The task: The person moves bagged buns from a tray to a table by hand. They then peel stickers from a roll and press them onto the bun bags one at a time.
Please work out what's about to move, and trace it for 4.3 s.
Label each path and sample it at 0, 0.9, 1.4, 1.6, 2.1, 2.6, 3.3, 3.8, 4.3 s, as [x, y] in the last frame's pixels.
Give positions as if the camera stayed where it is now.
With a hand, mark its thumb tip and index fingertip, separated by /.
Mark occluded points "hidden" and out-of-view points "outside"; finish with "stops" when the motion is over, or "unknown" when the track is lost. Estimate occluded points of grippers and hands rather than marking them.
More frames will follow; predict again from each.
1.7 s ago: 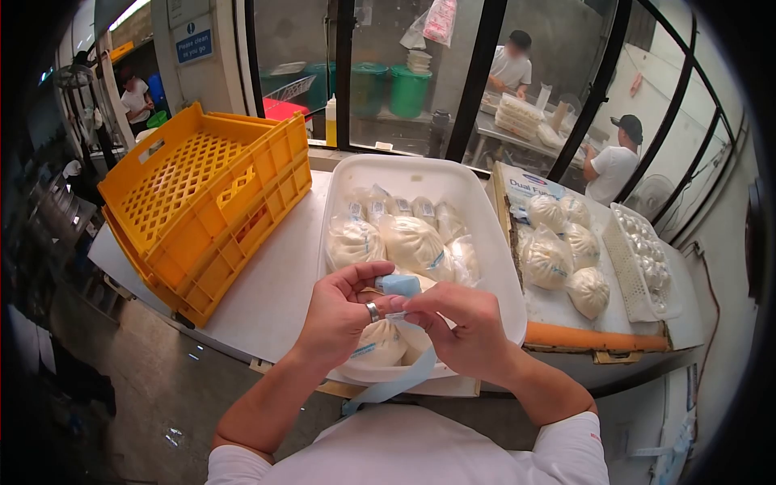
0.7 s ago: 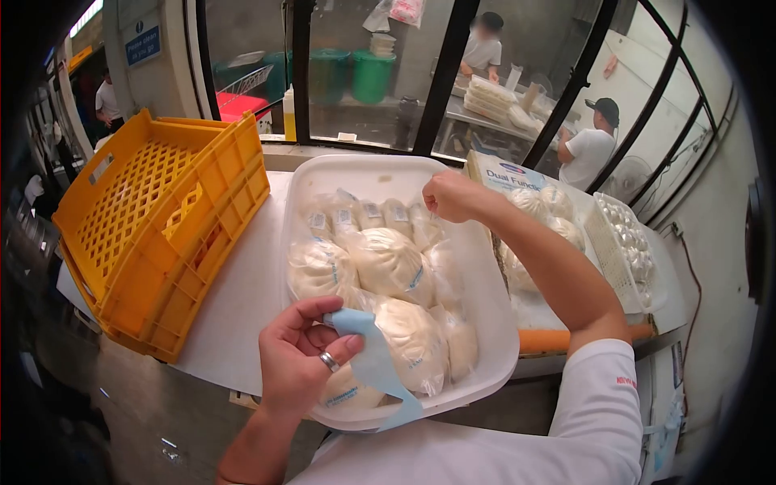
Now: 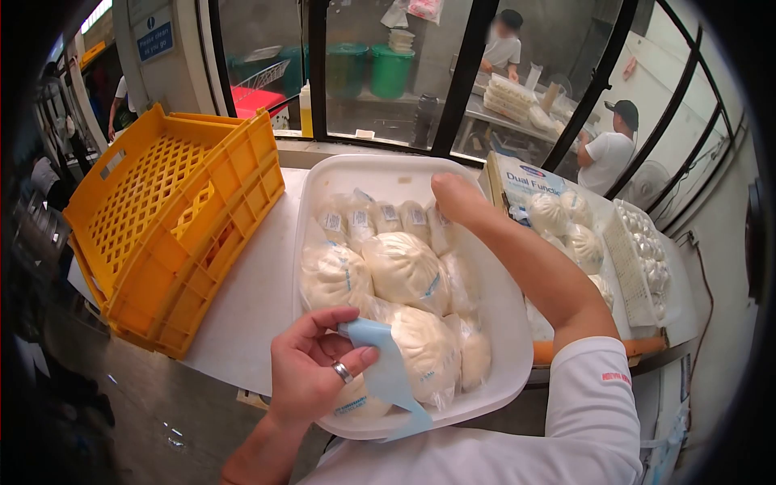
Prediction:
roll of stickers on blue backing: [367, 333] [362, 334] [377, 349] [389, 379] hidden outside outside [367, 395] [374, 375]
white printed sticker: hidden hidden hidden hidden hidden hidden hidden [375, 393] [378, 377]
left hand: [370, 353]/[354, 314] [350, 340]/[338, 302] [360, 361]/[318, 297] [358, 395]/[298, 306] unknown
right hand: [438, 202]/[442, 194] [423, 334]/[415, 296] [449, 390]/[443, 335] [438, 460]/[400, 419] [465, 453]/[447, 359] outside outside/[375, 474] [375, 423]/[411, 394] [388, 387]/[385, 378]

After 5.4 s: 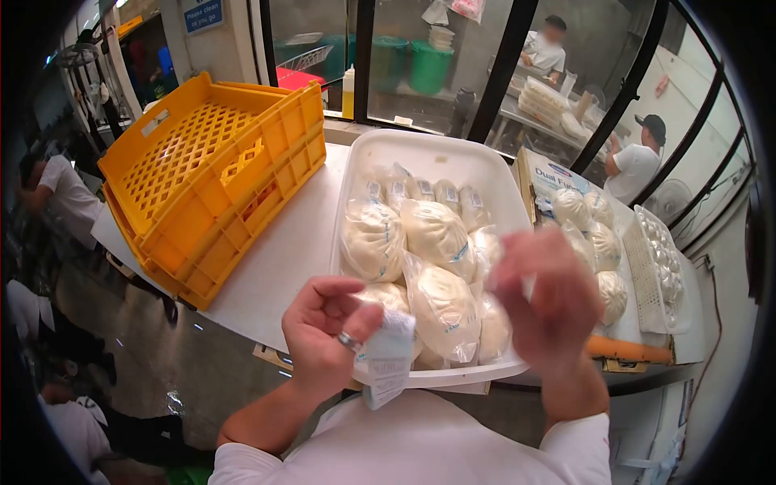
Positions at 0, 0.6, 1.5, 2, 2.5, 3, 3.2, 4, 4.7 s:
roll of stickers on blue backing: [390, 330] [400, 338] [393, 337] [391, 344] [388, 344] [387, 313] [385, 296] [401, 296] [403, 272]
large bagged white bun: [372, 240] [371, 234] [369, 204] [371, 129] [377, 177] [389, 179] stops
white printed sticker: hidden [376, 187] hidden hidden hidden [388, 177] stops
left hand: [373, 313]/[357, 287] [395, 333]/[380, 305] [388, 331]/[373, 308] [392, 339]/[378, 317] [398, 338]/[381, 321] [382, 307]/[372, 292] [371, 297]/[364, 277] [395, 306]/[387, 270] [398, 285]/[390, 255]
right hand: [488, 285]/[498, 283] [372, 211]/[379, 184] [367, 220]/[375, 190] [380, 144]/[381, 112] [393, 194]/[376, 167] [399, 172]/[409, 150] [411, 286]/[408, 238] [412, 337]/[409, 326] [424, 329]/[419, 302]

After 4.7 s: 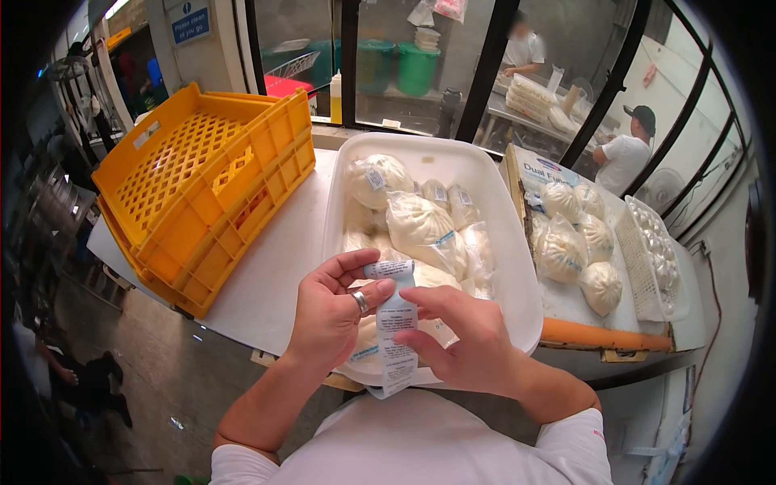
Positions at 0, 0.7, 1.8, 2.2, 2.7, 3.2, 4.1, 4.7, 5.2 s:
roll of stickers on blue backing: [389, 270] [403, 280] [393, 283] [392, 282] [393, 283] [393, 281] [380, 262] [388, 280] [266, 250]
large bagged white bun: [422, 228] [422, 228] [418, 227] [401, 229] [439, 160] [437, 183] stops
white printed sticker: [396, 318] [403, 317] [439, 224] [400, 242] [435, 162] [438, 169] [443, 181] stops
left hand: [386, 284]/[377, 255] [397, 292]/[394, 262] [388, 299]/[377, 267] [388, 299]/[378, 269] [386, 301]/[377, 269] [387, 299]/[377, 269] [375, 300]/[353, 249] [391, 309]/[371, 259] [268, 281]/[245, 239]
right hand: [412, 325]/[405, 298] [417, 319]/[404, 300] [426, 217]/[431, 222] [407, 234]/[399, 218] [448, 155]/[443, 152] [426, 193]/[438, 161] [392, 324]/[411, 277] [409, 332]/[402, 319] [438, 250]/[437, 240]

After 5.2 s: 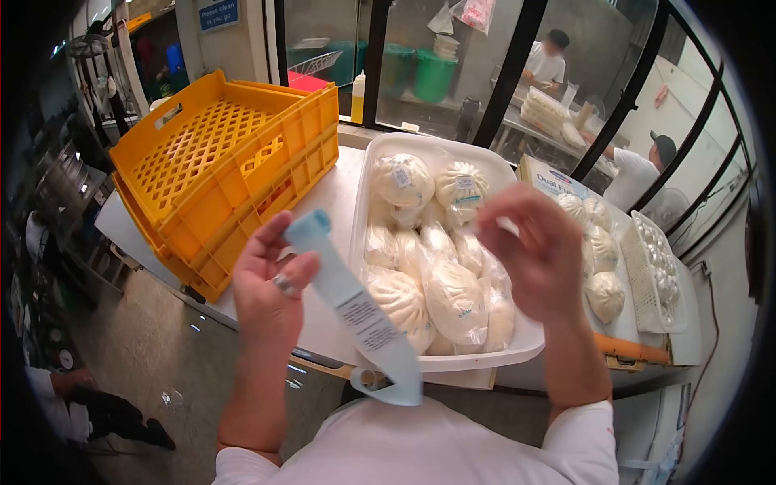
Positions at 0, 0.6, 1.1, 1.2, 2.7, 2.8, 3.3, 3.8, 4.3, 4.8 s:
roll of stickers on blue backing: [308, 229] [282, 235] [300, 206] [302, 203] [341, 214] [327, 214] [373, 215] [414, 164] [446, 205] [377, 171]
white printed sticker: hidden hidden hidden [346, 299] [457, 220] [441, 229] [415, 242] stops
white printed sticker: hidden hidden hidden hidden hidden hidden hidden [429, 242] [450, 247] [440, 235]
left hand: [310, 258]/[286, 218] [287, 268]/[263, 222] [306, 237]/[276, 191] [311, 232]/[277, 190] [344, 233]/[322, 199] [333, 236]/[309, 201] [373, 239]/[353, 204] [420, 195]/[391, 153] [442, 228]/[426, 197] [389, 196]/[366, 167]
right hand: [480, 234]/[482, 224] [382, 235]/[387, 215] [345, 281]/[326, 261] [353, 286]/[347, 278] [465, 208]/[458, 208] [445, 221]/[442, 221] [413, 219]/[410, 205] [432, 252]/[428, 223] [456, 255]/[456, 237] [511, 205]/[514, 199]

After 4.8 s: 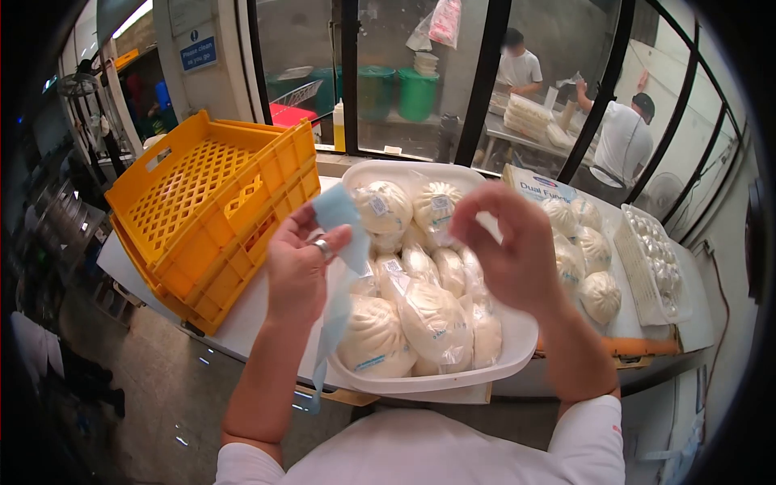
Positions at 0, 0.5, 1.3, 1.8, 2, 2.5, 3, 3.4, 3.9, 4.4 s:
roll of stickers on blue backing: [335, 207] [326, 218] [382, 203] [393, 248] [349, 229] [368, 270] [316, 174] [414, 219] [399, 230] [413, 247]
white printed sticker: hidden hidden hidden hidden hidden hidden hidden [413, 228] [406, 232] [414, 247]
left hand: [346, 230]/[327, 203] [338, 252]/[311, 212] [386, 252]/[360, 192] [333, 270]/[353, 175] [209, 256]/[290, 149] [246, 296]/[321, 144] [224, 226]/[250, 123] [371, 266]/[354, 150] [382, 229]/[358, 184] [391, 243]/[377, 205]
right hand: [459, 227]/[459, 221] [420, 255]/[419, 248] [397, 264]/[393, 258] [481, 272]/[426, 256] [442, 222]/[414, 230] [506, 296]/[404, 189] [459, 340]/[453, 327] [410, 243]/[422, 192] [410, 262]/[429, 202] [418, 261]/[417, 237]

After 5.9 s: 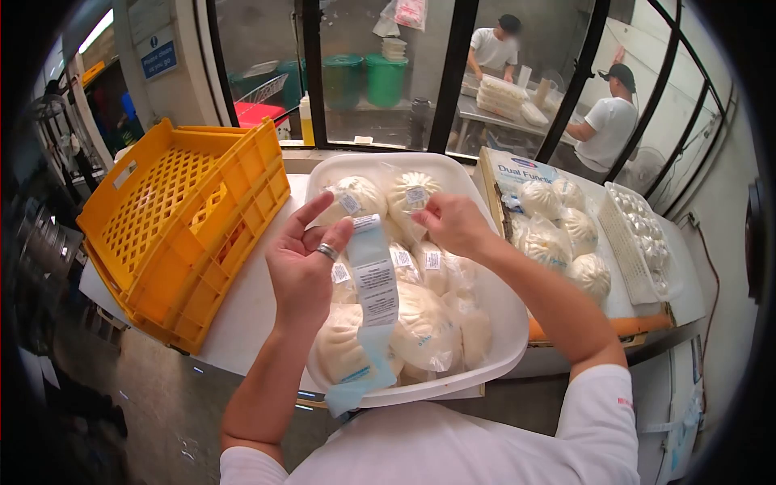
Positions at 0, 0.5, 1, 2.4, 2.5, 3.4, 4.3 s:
roll of stickers on blue backing: [365, 229] [372, 236] [381, 245] [250, 237] [240, 237] [203, 274] [236, 258]
large bagged white bun: [423, 327] [423, 327] [423, 327] [412, 327] [406, 315] [340, 267] [349, 262]
large bagged white bun: [352, 344] [352, 344] [352, 344] [352, 344] [352, 344] [352, 344] [424, 257]
white printed sticker: [375, 274] [391, 270] [388, 277] [462, 259] [462, 259] hidden hidden
left hand: [345, 224]/[329, 196] [366, 244]/[343, 204] [372, 257]/[359, 220] [242, 257]/[218, 223] [232, 261]/[209, 225] [200, 298]/[172, 264] [235, 277]/[204, 244]
right hand: [418, 225]/[430, 218] [391, 280]/[405, 247] [397, 283]/[393, 268] [404, 361]/[386, 291] [412, 345]/[394, 285] [375, 284]/[351, 274] [439, 266]/[414, 227]

